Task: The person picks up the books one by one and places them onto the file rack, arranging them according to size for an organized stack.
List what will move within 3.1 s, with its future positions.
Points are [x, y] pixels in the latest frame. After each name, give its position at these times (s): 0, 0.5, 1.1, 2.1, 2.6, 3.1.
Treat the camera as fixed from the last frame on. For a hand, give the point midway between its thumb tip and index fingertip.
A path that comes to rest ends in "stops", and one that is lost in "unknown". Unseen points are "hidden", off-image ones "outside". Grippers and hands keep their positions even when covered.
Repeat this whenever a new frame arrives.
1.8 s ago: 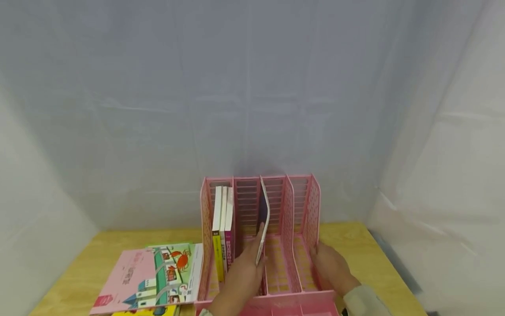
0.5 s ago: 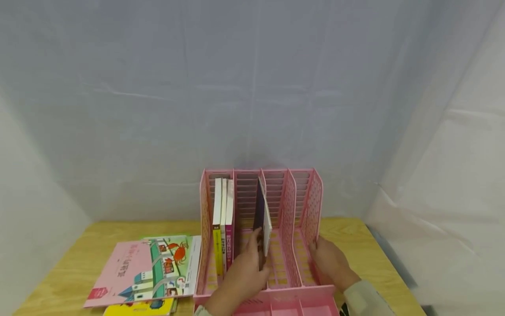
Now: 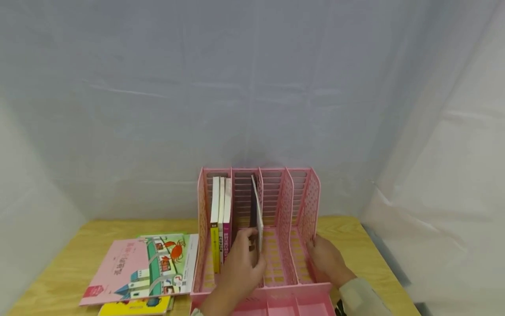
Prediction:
thin dark purple book: [256, 218] [243, 230] stops
left hand: [254, 240] [207, 242] [104, 258] [108, 277] [110, 277] [110, 273]

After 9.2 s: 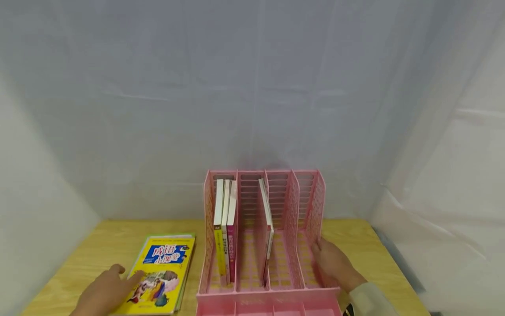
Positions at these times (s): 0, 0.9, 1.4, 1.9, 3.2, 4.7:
yellow book with blue title patch: [158, 275] [153, 275] [153, 275] [142, 272] [144, 245] [143, 246]
left hand: [133, 275] [128, 279] [129, 278] [117, 272] [149, 253] [148, 254]

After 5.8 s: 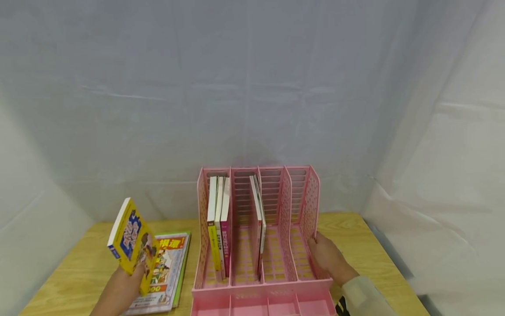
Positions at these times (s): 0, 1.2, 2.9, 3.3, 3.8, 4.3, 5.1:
yellow book with blue title patch: [134, 244] [135, 245] [284, 247] [288, 212] [279, 210] [282, 208] [287, 216]
left hand: [140, 254] [139, 252] [281, 234] [279, 218] [275, 215] [273, 214] [283, 225]

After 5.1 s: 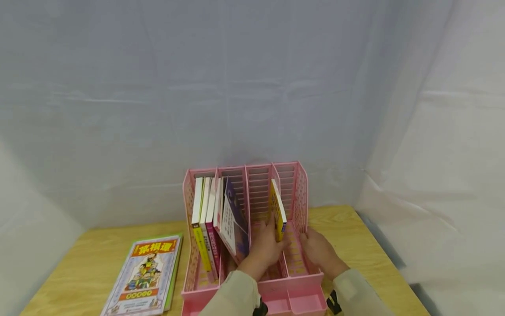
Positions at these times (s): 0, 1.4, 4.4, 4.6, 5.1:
lavender book with red title banner: [144, 276] [144, 276] hidden [124, 254] [150, 240]
left hand: [273, 222] [256, 232] unknown

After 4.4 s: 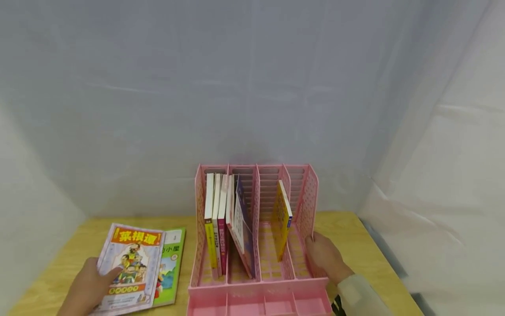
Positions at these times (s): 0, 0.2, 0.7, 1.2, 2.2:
lavender book with red title banner: hidden [128, 246] [155, 233] [147, 231] [84, 233]

